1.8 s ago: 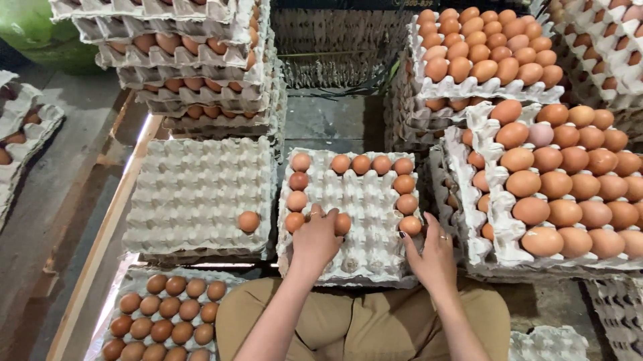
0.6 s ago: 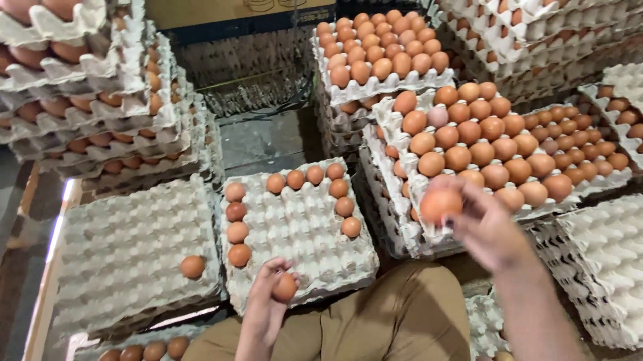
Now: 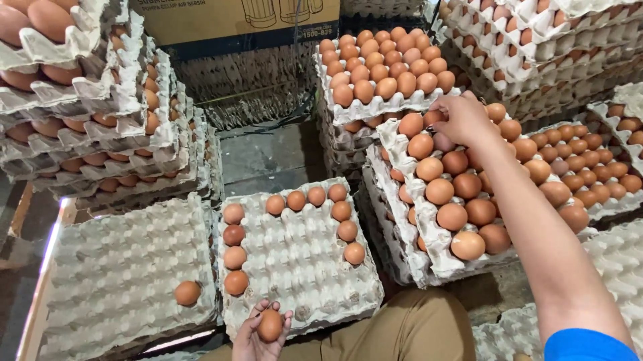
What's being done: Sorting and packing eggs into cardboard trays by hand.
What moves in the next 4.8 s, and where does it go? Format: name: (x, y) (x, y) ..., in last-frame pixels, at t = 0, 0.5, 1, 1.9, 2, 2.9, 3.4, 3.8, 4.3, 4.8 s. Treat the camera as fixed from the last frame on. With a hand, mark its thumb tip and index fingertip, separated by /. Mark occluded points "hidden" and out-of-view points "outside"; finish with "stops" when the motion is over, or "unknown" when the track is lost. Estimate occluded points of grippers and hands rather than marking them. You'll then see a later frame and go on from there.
brown egg: (269, 325) (269, 322) (266, 324) (304, 292) (343, 212) (346, 213) (347, 214) (304, 277) (283, 290) (313, 257)
cardboard tray full of eggs: (482, 183) (482, 183) (477, 178) (478, 180) (478, 180) (469, 180) (476, 176) stops
left hand: (258, 317)/(266, 302) (257, 315)/(265, 302) (255, 313)/(261, 301) (303, 270)/(310, 268) (356, 219)/(360, 212) (398, 177)/(396, 146) (352, 185)/(359, 179) (296, 278)/(300, 261) (279, 302)/(274, 278) (316, 274)/(313, 253)
right hand: (440, 127)/(436, 112) (448, 111)/(452, 82) (395, 140)/(400, 109) (460, 111)/(457, 82) (529, 104)/(532, 93) (521, 151)/(518, 147) (582, 150)/(542, 152) (567, 297)/(565, 288) (414, 318)/(410, 307) (405, 315)/(401, 307)

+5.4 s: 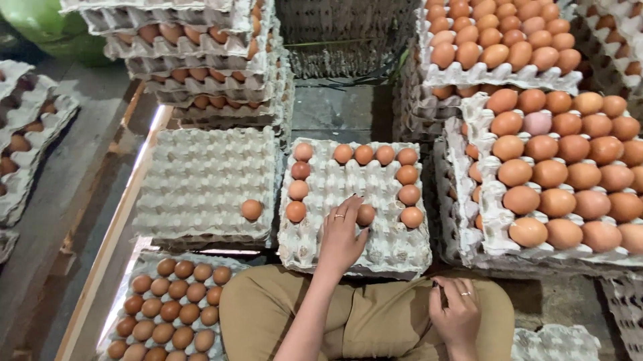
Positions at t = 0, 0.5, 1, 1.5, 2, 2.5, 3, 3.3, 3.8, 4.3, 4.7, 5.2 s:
pale brown egg: (298, 190) (294, 188) (284, 189) (210, 202) (210, 190) (213, 186) (200, 185) (255, 201) (342, 214) (332, 216) stops
left hand: (364, 232)/(360, 200) (298, 193)/(280, 179) (279, 196)/(279, 178) (201, 195)/(210, 189) (216, 196)/(207, 184) (218, 194)/(210, 180) (188, 186)/(199, 181) (251, 202)/(260, 186) (345, 227)/(344, 204) (242, 320)/(205, 298) outside outside
right hand: (438, 289)/(435, 280) (437, 287)/(435, 279) (438, 288)/(435, 278) (438, 283)/(436, 274) (441, 284)/(438, 275) (441, 281)/(438, 273) (438, 287)/(435, 277) (436, 287)/(434, 277) (434, 288)/(433, 278) (401, 261)/(396, 253) (325, 280)/(329, 282) (361, 286)/(348, 282)

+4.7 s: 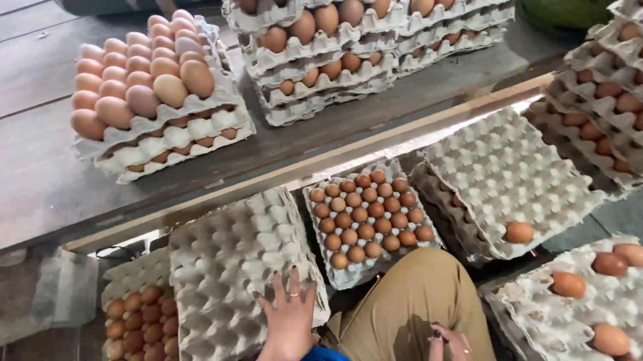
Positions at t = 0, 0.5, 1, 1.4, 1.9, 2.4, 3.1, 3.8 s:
empty cardboard egg tray: (244, 276) (227, 274) (216, 249) (245, 234) (620, 286) hidden hidden hidden
left hand: (312, 338)/(312, 282) (296, 340)/(305, 293) (240, 301)/(254, 273) (270, 318)/(275, 319) outside/(470, 350) outside outside outside
right hand: (433, 326)/(433, 331) outside/(453, 356) outside/(477, 358) outside/(458, 356) unknown

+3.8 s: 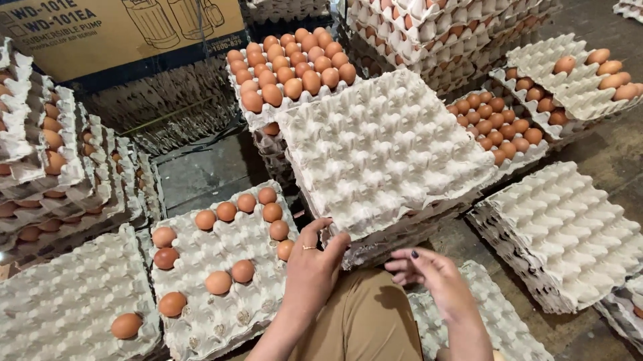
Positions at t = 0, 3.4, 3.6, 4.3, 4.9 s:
brown egg: (272, 212) (350, 169) stops
light brown egg: (285, 250) (285, 250) (285, 250) (278, 265) (234, 307)
empty cardboard egg tray: (387, 148) (361, 153) stops
right hand: (412, 257)/(395, 252) (354, 181)/(359, 157) (273, 270)/(265, 245) (281, 273)/(282, 250) (246, 320)/(243, 292)

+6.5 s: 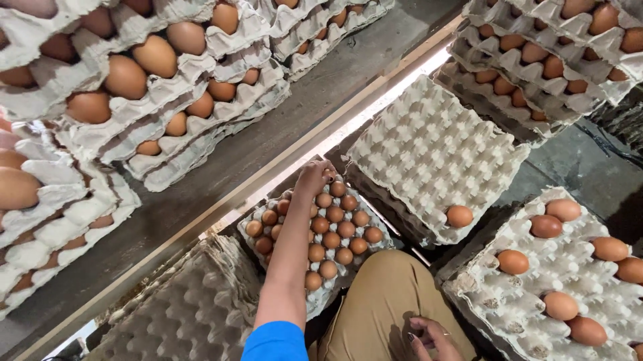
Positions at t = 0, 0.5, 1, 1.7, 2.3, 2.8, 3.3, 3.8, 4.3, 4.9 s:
pale brown egg: (561, 306) (561, 306) (561, 306) (561, 306) (561, 306) (561, 306) (561, 306) (561, 306) outside outside
orange-brown egg: (512, 262) (512, 262) (512, 262) (512, 262) (512, 262) (512, 262) (512, 262) (512, 262) (506, 269) (500, 277)
empty cardboard egg tray: (186, 316) (186, 316) (174, 358) outside (312, 346) (301, 257) (306, 245) (315, 270) (490, 337) (490, 337)
left hand: (328, 176)/(332, 170) (280, 341)/(267, 290) outside/(274, 345) outside outside (394, 276)/(397, 243) (391, 261)/(386, 240) (408, 273)/(411, 247) (514, 308)/(523, 280) (491, 289)/(503, 266)
right hand: (413, 340)/(414, 321) (404, 347)/(404, 328) outside/(377, 343) outside (600, 275)/(568, 266) (344, 302)/(336, 294) (334, 338)/(323, 319) outside (530, 316)/(546, 304) outside

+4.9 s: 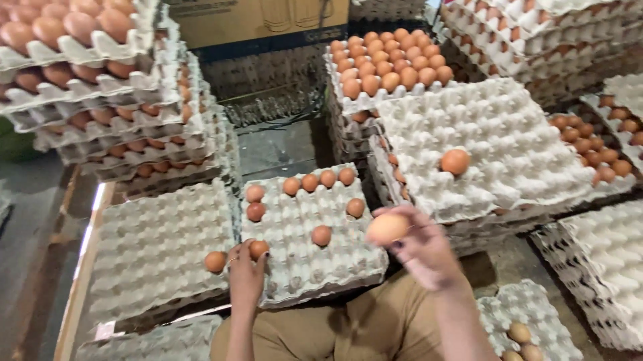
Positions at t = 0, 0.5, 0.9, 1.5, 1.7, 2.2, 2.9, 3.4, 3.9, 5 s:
brown egg: (320, 236) (320, 236) (320, 236) (320, 236) (320, 236) (326, 235) (438, 159) (442, 168) (436, 172) (436, 172)
pale brown egg: (387, 229) (475, 184) stops
orange-brown egg: (257, 249) (270, 256) (334, 251) (405, 251) (452, 198) (449, 190) stops
brown egg: (309, 183) (309, 183) (309, 183) (309, 183) (309, 183) (309, 183) (309, 183) (309, 183) (309, 183) (336, 235)
left hand: (264, 258)/(253, 241) (257, 263)/(264, 249) (315, 245)/(333, 226) (388, 287)/(370, 250) (350, 279)/(327, 243) (329, 252)/(320, 224) (433, 176)/(439, 146) (431, 173)/(436, 144) (282, 204)/(269, 186) (267, 210)/(253, 208)
right hand: (397, 249)/(396, 210) (475, 199)/(487, 175) (471, 196)/(486, 171) (401, 268)/(412, 240) (444, 214)/(464, 191) (454, 202)/(459, 177) (447, 286)/(452, 269) (440, 282)/(437, 268) (415, 292)/(411, 285) (341, 244)/(332, 220)

